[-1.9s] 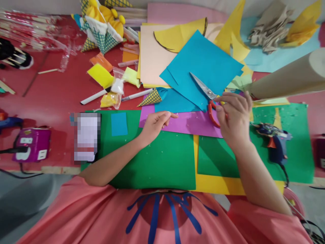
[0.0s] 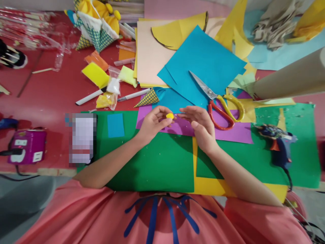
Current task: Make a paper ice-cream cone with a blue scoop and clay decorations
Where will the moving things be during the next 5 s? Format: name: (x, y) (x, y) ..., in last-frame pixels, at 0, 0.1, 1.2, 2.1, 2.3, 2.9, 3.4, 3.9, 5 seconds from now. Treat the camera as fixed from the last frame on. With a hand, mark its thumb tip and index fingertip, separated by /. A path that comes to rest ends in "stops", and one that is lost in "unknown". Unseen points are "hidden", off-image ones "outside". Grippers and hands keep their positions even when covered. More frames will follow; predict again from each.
small yellow clay ball: (170, 116) (170, 116) (171, 119) (177, 129) stops
left hand: (175, 119)/(170, 115) (174, 119)/(169, 113) (177, 124)/(173, 117) (179, 136)/(180, 124) (178, 136)/(182, 126) (178, 137)/(182, 127) (179, 136)/(183, 126) (180, 138)/(184, 125) (177, 136)/(187, 120)
right hand: (189, 124)/(187, 109) (193, 120)/(188, 109) (195, 112)/(194, 119) (178, 133)/(175, 126) (179, 134)/(177, 127) (179, 132)/(172, 131) (179, 131)/(172, 131) (178, 132)/(172, 130) (181, 127)/(172, 133)

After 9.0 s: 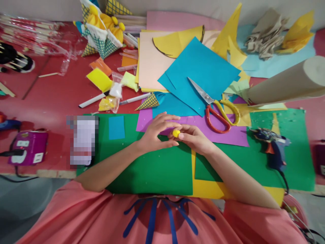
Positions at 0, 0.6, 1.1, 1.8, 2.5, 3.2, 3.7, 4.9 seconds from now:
left hand: (180, 144)/(181, 128) (177, 138)/(182, 129) (178, 139)/(182, 130) (177, 139)/(184, 125) (177, 136)/(180, 128) (178, 138)/(177, 128) (176, 136)/(177, 130) (175, 138)/(182, 126)

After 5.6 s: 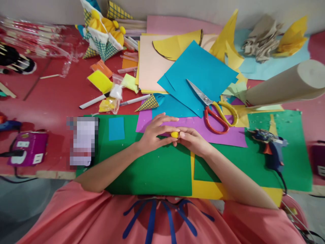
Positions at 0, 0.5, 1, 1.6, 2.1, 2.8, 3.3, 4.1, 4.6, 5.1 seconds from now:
small yellow clay ball: (175, 135) (175, 135) (175, 135) (175, 135) (177, 133) (192, 117) (190, 115) (188, 117) stops
yellow checkered paper cone with blue scoop: (151, 102) (151, 102) (151, 102) (151, 102) (151, 102) (162, 112) (166, 124) stops
left hand: (177, 140)/(178, 131) (178, 141)/(179, 131) (178, 142)/(179, 130) (176, 139)/(180, 131) (175, 138)/(176, 123) (162, 112)/(162, 101) (165, 127)/(167, 116) (165, 128)/(167, 114) stops
right hand: (178, 135)/(171, 134) (178, 134)/(173, 135) (178, 134)/(172, 135) (179, 134)/(171, 135) (179, 133)/(173, 133) (195, 115)/(189, 112) (194, 116)/(189, 108) (188, 120)/(189, 113) stops

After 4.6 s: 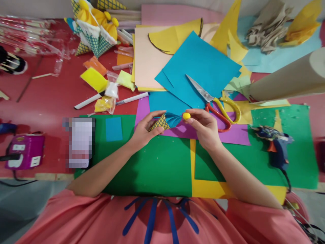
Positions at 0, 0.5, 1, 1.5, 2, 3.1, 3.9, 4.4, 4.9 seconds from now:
small yellow clay ball: (186, 116) (186, 116) (186, 117) (185, 117) (182, 113) (181, 114) (181, 114) (186, 126) (186, 125)
left hand: (164, 128)/(165, 112) (165, 129)/(166, 113) (165, 129)/(166, 112) (165, 129)/(166, 113) (163, 126)/(163, 111) (165, 129)/(163, 112) (164, 127)/(164, 111) (163, 130)/(170, 118) (164, 128)/(170, 119)
right hand: (186, 119)/(187, 111) (186, 120)/(187, 111) (185, 120)/(186, 112) (185, 121)/(185, 114) (194, 120)/(190, 99) (182, 137)/(184, 105) (184, 136)/(187, 104) (180, 133)/(178, 121) (180, 138)/(180, 112)

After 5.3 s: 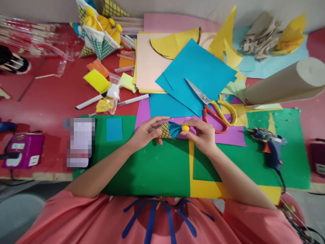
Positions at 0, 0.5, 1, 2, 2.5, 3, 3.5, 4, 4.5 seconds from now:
small yellow clay ball: (185, 128) (186, 127) (186, 126) (185, 124) (185, 121) stops
yellow checkered paper cone with blue scoop: (167, 130) (167, 130) (167, 130) (167, 128) (166, 125) (165, 124) (164, 123) (165, 124) (166, 125)
left hand: (164, 131)/(169, 120) (165, 132)/(168, 122) (165, 132)/(166, 123) (162, 127)/(163, 123) (164, 132)/(163, 120) (163, 128)/(162, 119) (158, 122)/(161, 119) (160, 126)/(162, 119) (165, 132)/(164, 119)
right hand: (179, 133)/(178, 125) (180, 133)/(179, 123) (181, 131)/(180, 121) (182, 128)/(180, 120) (184, 125)/(182, 115) (185, 123)/(183, 115) (186, 124)/(185, 115) (192, 119)/(185, 113) (188, 119)/(184, 116)

